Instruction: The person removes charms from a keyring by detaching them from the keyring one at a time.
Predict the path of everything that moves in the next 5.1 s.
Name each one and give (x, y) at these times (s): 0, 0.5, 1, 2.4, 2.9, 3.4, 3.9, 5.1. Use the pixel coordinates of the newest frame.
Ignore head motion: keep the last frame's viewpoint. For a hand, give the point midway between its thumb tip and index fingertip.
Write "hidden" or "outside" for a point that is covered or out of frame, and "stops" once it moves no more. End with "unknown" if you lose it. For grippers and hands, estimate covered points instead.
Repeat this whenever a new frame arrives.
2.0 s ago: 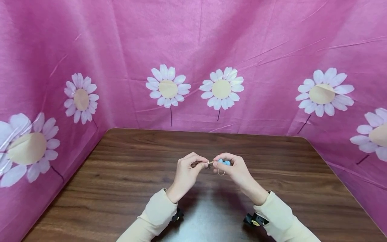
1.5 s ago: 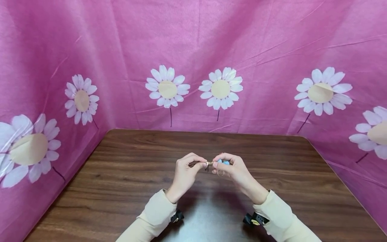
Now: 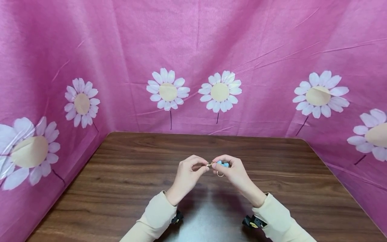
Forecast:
gold keyring with key: (208, 166) (206, 166) (207, 166) (200, 164) (201, 164) (199, 164) (203, 166) (193, 158)
light blue charm with gold ring: (223, 165) (222, 165) (223, 164) (224, 164) (227, 159) (227, 156) (228, 163) (222, 165)
left hand: (213, 167) (210, 166) (210, 164) (200, 160) (200, 161) (199, 161) (207, 164) (195, 154)
right hand: (216, 166) (215, 166) (216, 165) (222, 163) (224, 161) (228, 156) (230, 160) (226, 165)

